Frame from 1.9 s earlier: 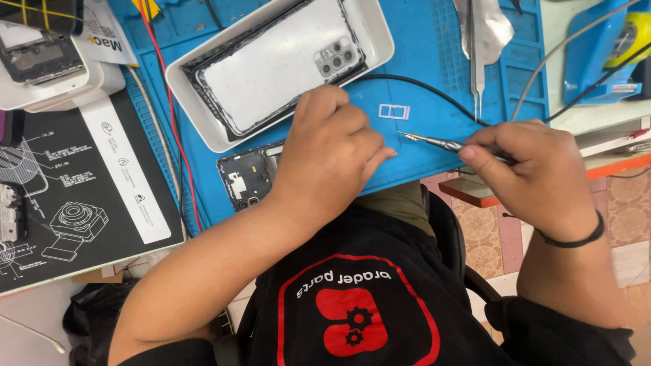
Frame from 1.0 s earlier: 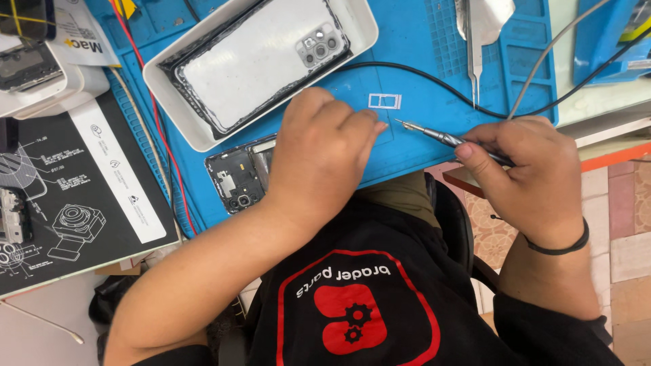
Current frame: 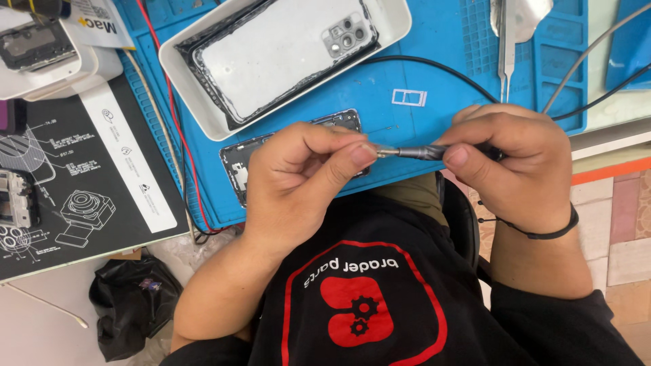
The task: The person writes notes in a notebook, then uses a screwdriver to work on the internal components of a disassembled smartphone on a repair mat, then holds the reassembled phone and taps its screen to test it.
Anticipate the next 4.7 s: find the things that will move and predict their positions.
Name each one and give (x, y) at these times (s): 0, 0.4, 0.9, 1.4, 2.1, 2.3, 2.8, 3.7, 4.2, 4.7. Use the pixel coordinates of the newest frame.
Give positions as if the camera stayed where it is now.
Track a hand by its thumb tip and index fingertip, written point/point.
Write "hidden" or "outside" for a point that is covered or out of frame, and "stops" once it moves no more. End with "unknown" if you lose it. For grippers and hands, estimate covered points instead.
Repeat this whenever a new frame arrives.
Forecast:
silver precision screwdriver: (432, 153) (431, 161) (412, 124) (247, 168) hidden hidden hidden hidden (447, 135) (467, 123)
left hand: (359, 157)/(358, 148) (357, 174)/(352, 167) (221, 180)/(198, 156) (274, 200)/(227, 172) (280, 212)/(205, 169) (273, 209)/(206, 169) (271, 204)/(209, 169) (276, 206)/(214, 182) (243, 228)/(192, 229) (304, 213)/(283, 195)
right hand: (445, 153)/(449, 149) (437, 169)/(450, 145) (418, 132)/(408, 107) (268, 169)/(255, 163) (247, 191)/(229, 181) (241, 172)/(231, 160) (243, 184)/(236, 165) (238, 180)/(223, 163) (445, 143)/(449, 121) (468, 123)/(479, 108)

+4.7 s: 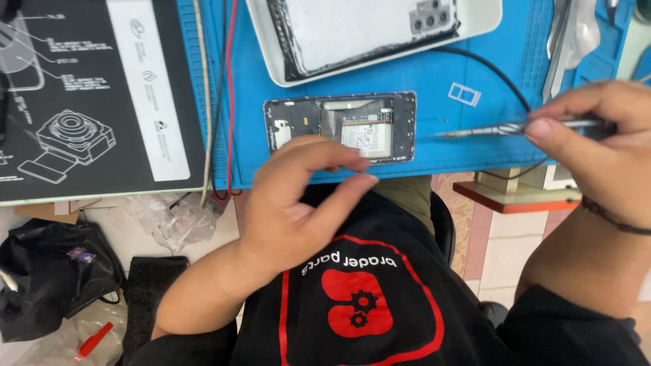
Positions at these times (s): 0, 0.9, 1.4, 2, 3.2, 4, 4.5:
silver precision screwdriver: (519, 128) (415, 156) (400, 149) (390, 157) (320, 95) (310, 100) hidden
left hand: (369, 180)/(358, 155) (322, 183)/(313, 173) (300, 179)/(290, 172) (297, 194)/(287, 185) (327, 174)/(239, 89) (338, 219)/(224, 140) (319, 182)/(209, 129)
right hand: (520, 128)/(534, 116) (430, 145)/(438, 134) (411, 145)/(423, 128) (401, 151)/(414, 138) (341, 100)/(346, 88) (327, 108)/(349, 77) (335, 112)/(341, 77)

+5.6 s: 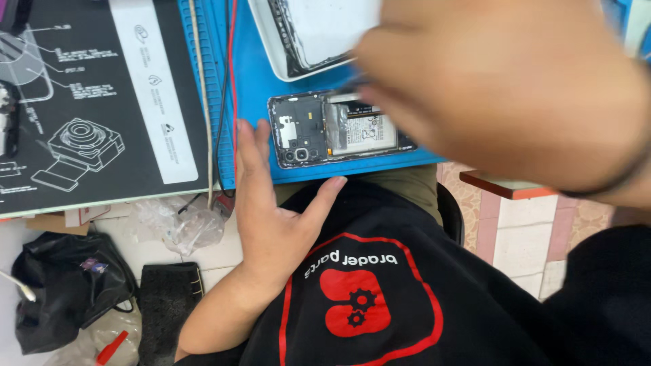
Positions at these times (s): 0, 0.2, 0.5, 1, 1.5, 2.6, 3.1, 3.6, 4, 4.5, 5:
silver precision screwdriver: (356, 83) (500, 104) (514, 106) (434, 132) (418, 153) (266, 127) (359, 95) (382, 107) (373, 112) (294, 111) hidden
left hand: (336, 181)/(236, 121) (330, 183)/(249, 125) (322, 194)/(283, 159) (349, 164)/(303, 87) (335, 193)/(280, 110) (330, 177)/(193, 119) (279, 183)/(167, 134) (297, 176)/(166, 105) (288, 166)/(141, 106) (327, 200)/(200, 123) (333, 211)/(220, 137)
right hand: (395, 99)/(406, 77) (489, 114)/(502, 88) (521, 117)/(541, 95) (442, 144)/(455, 122) (425, 166)/(432, 139) (306, 135)/(298, 121) (354, 91)/(362, 67) (393, 92)/(399, 84) (380, 119)/(384, 83) (319, 118)/(329, 94) (297, 138)/(278, 121)

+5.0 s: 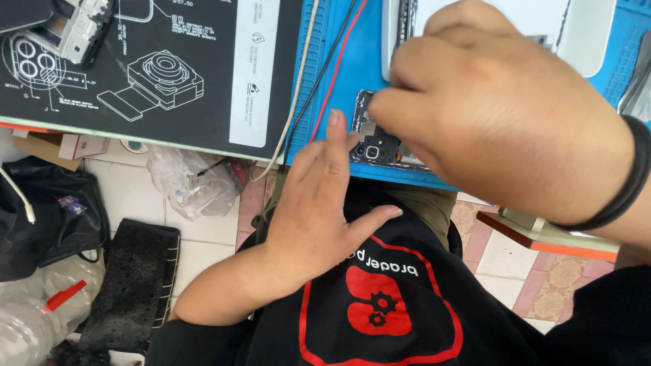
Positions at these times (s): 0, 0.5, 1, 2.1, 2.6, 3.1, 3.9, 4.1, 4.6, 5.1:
silver precision screwdriver: hidden hidden hidden (598, 151) (595, 172) (505, 174) (492, 174) (477, 174) (405, 156) (429, 149)
left hand: (393, 214)/(330, 112) (367, 177)/(323, 123) (380, 188)/(324, 133) (341, 167)/(324, 128) (389, 182)/(382, 136) (420, 198)/(399, 98) (397, 188)/(370, 94) (385, 193)/(379, 107) (377, 171)/(317, 93) (374, 168)/(313, 87)
right hand: (410, 135)/(407, 113) (406, 135)/(415, 114) (404, 135)/(418, 104) (586, 160)/(608, 132) (599, 183)/(622, 166) (515, 185)/(531, 157) (490, 188)/(511, 158) (485, 187)/(497, 158) (427, 166)/(437, 155) (399, 175)/(408, 166)

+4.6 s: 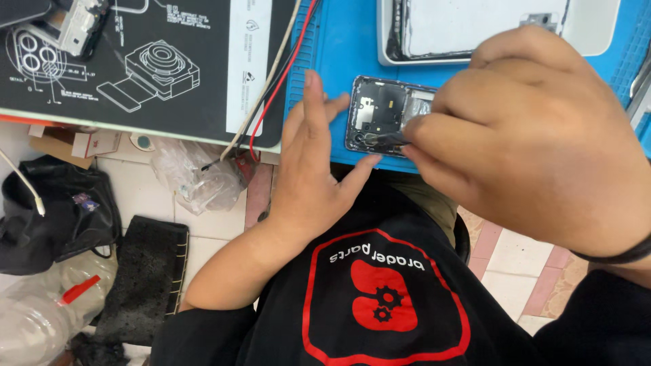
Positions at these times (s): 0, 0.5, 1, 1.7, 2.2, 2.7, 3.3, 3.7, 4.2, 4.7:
silver precision screwdriver: (399, 138) (425, 132) (448, 127) (449, 141) (453, 147) (453, 146) (450, 144) (451, 141) (436, 141) (378, 129)
left hand: (375, 159)/(308, 76) (372, 155)/(305, 70) (355, 188)/(343, 153) (358, 174)/(352, 162) (360, 177)/(350, 171) (359, 180)/(339, 150) (357, 175)/(328, 141) (353, 174)/(317, 135) (369, 187)/(332, 113) (383, 188)/(371, 122)
right hand: (422, 148)/(431, 137) (393, 159)/(401, 148) (463, 130)/(468, 105) (459, 143)/(467, 120) (456, 151)/(472, 125) (458, 156)/(466, 129) (461, 150)/(471, 120) (462, 150)/(471, 120) (443, 144)/(456, 116) (396, 147)/(414, 136)

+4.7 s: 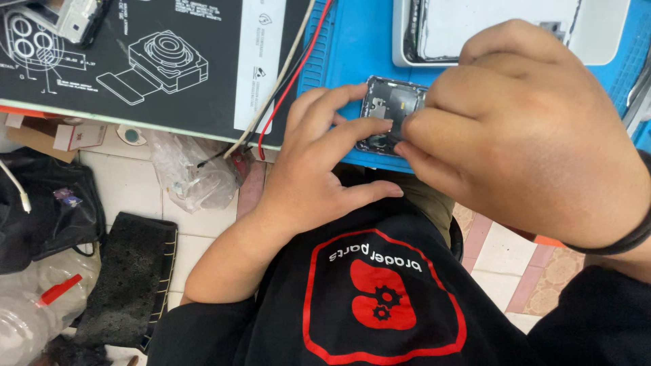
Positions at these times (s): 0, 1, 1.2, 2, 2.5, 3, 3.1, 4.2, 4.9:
silver precision screwdriver: (399, 130) hidden hidden hidden (599, 155) (575, 171) (551, 173) (513, 165) (493, 154)
left hand: (394, 189)/(386, 123) (376, 158)/(363, 72) (376, 156)/(364, 73) (379, 153)/(363, 76) (380, 157)/(355, 90) (463, 194)/(470, 154) (469, 192)/(476, 160) (425, 171)/(423, 160) (402, 169)/(390, 125)
right hand: (415, 149)/(436, 138) (408, 152)/(388, 138) (414, 158)/(393, 140) (415, 152)/(420, 140) (599, 165)/(624, 144) (593, 174)/(603, 160) (569, 176)/(579, 161) (518, 174)/(537, 152) (491, 158)/(517, 138)

